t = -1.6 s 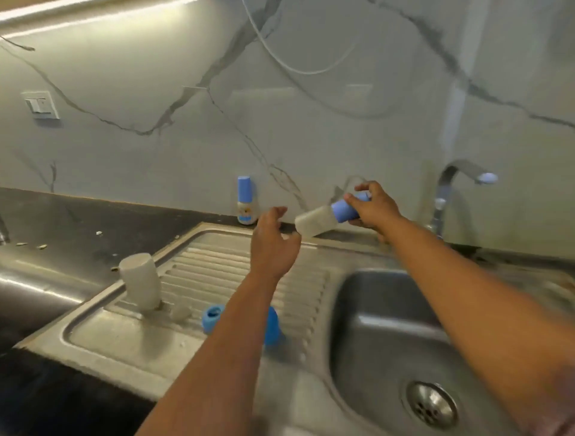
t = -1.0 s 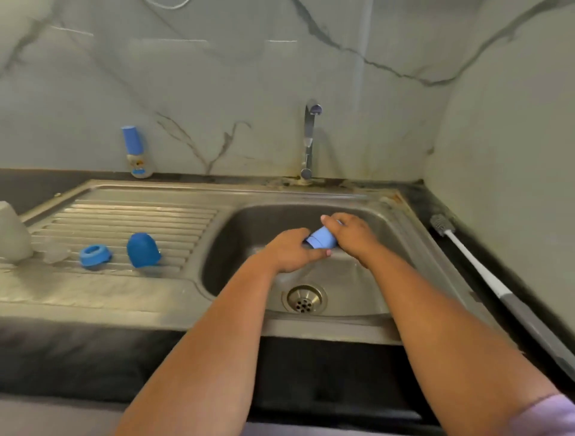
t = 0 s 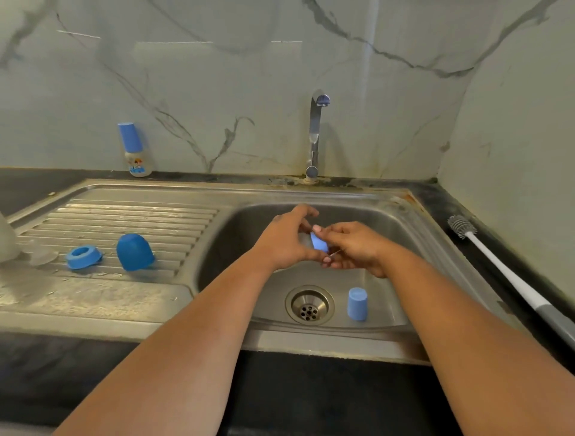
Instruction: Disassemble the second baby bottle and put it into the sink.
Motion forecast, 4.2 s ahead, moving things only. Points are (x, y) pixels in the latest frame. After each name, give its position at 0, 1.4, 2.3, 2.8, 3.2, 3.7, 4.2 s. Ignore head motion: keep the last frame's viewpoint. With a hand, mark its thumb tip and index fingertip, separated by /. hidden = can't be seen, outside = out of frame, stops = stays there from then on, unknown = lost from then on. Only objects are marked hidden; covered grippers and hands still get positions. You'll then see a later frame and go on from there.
small clear baby bottle body: hidden (291, 226) (270, 278) (288, 287) (307, 297) stops
small blue screw collar ring: (319, 241) (321, 223) (345, 236) (332, 234) (317, 224) (318, 211) (314, 207)
left hand: (329, 259)/(316, 212) (270, 194)/(270, 215) (279, 269)/(258, 266) (263, 270)/(251, 264) (317, 220)/(317, 208) (318, 210)/(318, 199) (318, 207)/(315, 196)
right hand: (313, 223)/(313, 241) (317, 199)/(321, 213) (342, 243)/(340, 226) (333, 232)/(337, 225) (328, 218)/(323, 216) (327, 211)/(327, 205) (324, 206)/(320, 198)

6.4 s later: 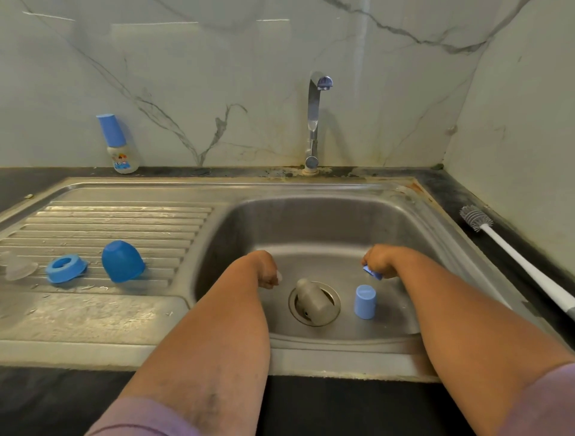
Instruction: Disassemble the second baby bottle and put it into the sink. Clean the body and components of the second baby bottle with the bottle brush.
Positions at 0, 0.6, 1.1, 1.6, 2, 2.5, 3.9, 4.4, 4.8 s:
small clear baby bottle body: (314, 302) (314, 302) (314, 302) (314, 302) (314, 302) (314, 302) (256, 175) (285, 177) (277, 184)
clear bottle nipple: (277, 277) (273, 284) (269, 293) stops
white and grey bottle brush: (545, 281) (545, 281) (545, 281) (529, 269) (496, 254) (370, 236) (334, 235) (332, 219) (327, 228)
left hand: (275, 281)/(274, 276) (273, 280)/(271, 283) (274, 260)/(265, 255) (404, 254)/(389, 242) (350, 245)/(340, 240) (299, 257)/(290, 257) (261, 167)/(259, 172) (282, 174)/(284, 181) (276, 178)/(283, 189)

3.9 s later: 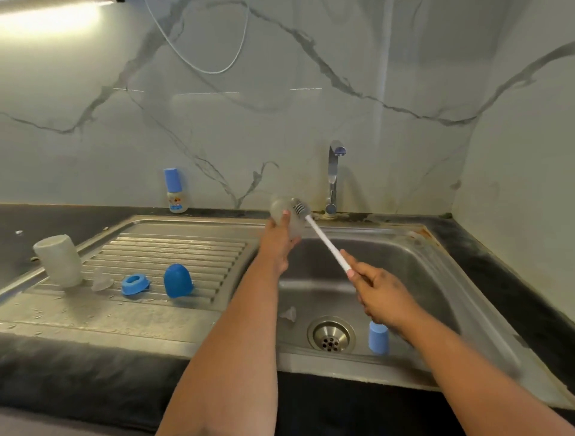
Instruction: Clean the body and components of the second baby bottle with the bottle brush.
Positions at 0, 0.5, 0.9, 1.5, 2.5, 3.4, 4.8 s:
small clear baby bottle body: (285, 217) (307, 219) (301, 225) (274, 229) (293, 232) (294, 225) (280, 236)
white and grey bottle brush: (348, 269) (346, 256) (342, 264) (344, 279) (348, 273) (350, 270) (349, 281)
left hand: (288, 211)/(287, 214) (305, 217)/(306, 223) (300, 220)/(305, 229) (273, 220)/(277, 231) (292, 223)/(297, 233) (295, 223)/(292, 232) (278, 229)/(282, 239)
right hand: (348, 266)/(338, 244) (345, 256)/(340, 235) (341, 264)/(335, 242) (343, 280)/(331, 258) (345, 272)/(336, 251) (349, 276)/(338, 254) (349, 286)/(335, 268)

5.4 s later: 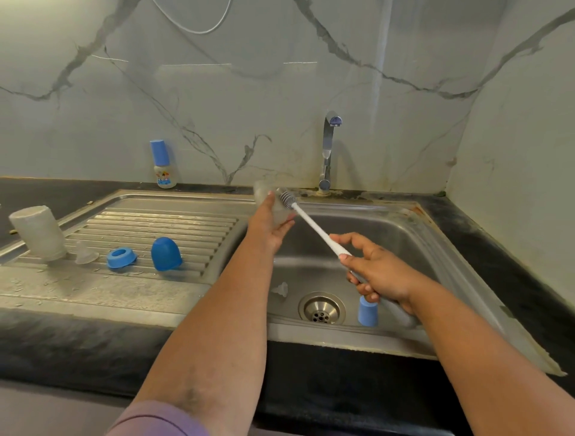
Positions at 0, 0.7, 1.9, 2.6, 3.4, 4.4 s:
small clear baby bottle body: (272, 202) (288, 203) (259, 199) (296, 199) (296, 202) (272, 205)
white and grey bottle brush: (341, 251) (345, 243) (338, 248) (346, 237) (349, 235) (337, 246)
left hand: (278, 193)/(279, 206) (292, 193)/(297, 202) (259, 191)/(266, 202) (293, 187)/(301, 199) (291, 192)/(295, 201) (269, 189)/(283, 203)
right hand: (341, 255)/(328, 237) (344, 245)/(335, 226) (339, 249)/(325, 232) (344, 238)/(335, 220) (349, 236)/(339, 217) (336, 251)/(323, 223)

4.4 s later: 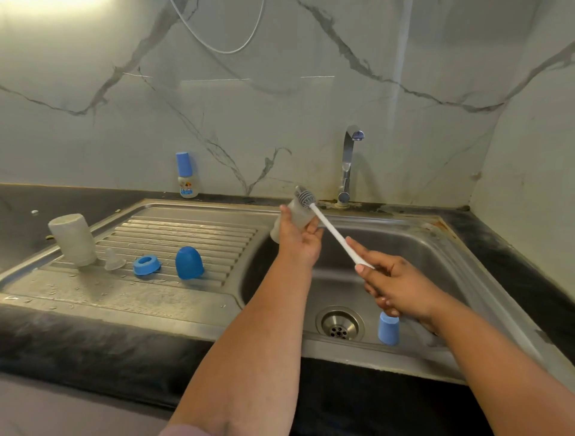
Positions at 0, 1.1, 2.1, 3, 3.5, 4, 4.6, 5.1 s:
small clear baby bottle body: (293, 218) (312, 232) (309, 222) (293, 235) (322, 234) (323, 229) (322, 235) (329, 221)
white and grey bottle brush: (359, 261) (386, 250) (385, 267) (389, 252) (378, 265) (383, 262) (388, 263) (385, 268)
left hand: (290, 202)/(303, 216) (330, 240)/(296, 236) (318, 233)/(297, 220) (303, 241)/(282, 231) (327, 246)/(312, 223) (321, 242)/(310, 218) (314, 245)/(314, 216) (324, 220)/(324, 226)
right hand: (359, 266)/(346, 237) (384, 255)/(378, 229) (383, 266)/(373, 246) (388, 254)/(379, 234) (375, 263)/(366, 243) (380, 262)/(370, 241) (386, 263)/(379, 239) (385, 271)/(377, 262)

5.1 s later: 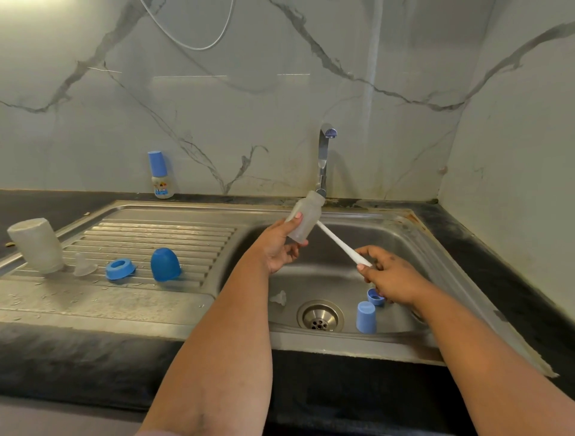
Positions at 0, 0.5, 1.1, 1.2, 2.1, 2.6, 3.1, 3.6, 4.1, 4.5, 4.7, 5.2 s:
small clear baby bottle body: (305, 217) (277, 222) (279, 225) (272, 230) (267, 223) (254, 229) (291, 226) (276, 207) (281, 200) (272, 219) (276, 216) (274, 212)
white and grey bottle brush: (359, 260) (368, 255) (356, 267) (355, 256) (354, 262) (351, 263) (348, 264) (337, 263) (335, 254) (338, 264) (341, 257) (336, 262)
left hand: (300, 216)/(301, 222) (281, 222)/(273, 228) (284, 230)/(265, 229) (280, 234)/(259, 232) (261, 216)/(261, 229) (239, 216)/(252, 226) (286, 211)/(289, 222) (272, 198)/(278, 205) (268, 193)/(282, 195) (265, 210)/(266, 218) (269, 208)/(269, 216) (270, 204)/(276, 210)
right hand: (360, 263)/(352, 255) (366, 256)/(363, 253) (354, 266)/(350, 264) (356, 258)/(351, 255) (354, 261)/(354, 261) (351, 265)/(348, 262) (345, 265)/(342, 263) (338, 265)/(339, 272) (336, 251)/(334, 259) (338, 264)/(341, 267) (340, 256)/(348, 260) (338, 261)/(343, 268)

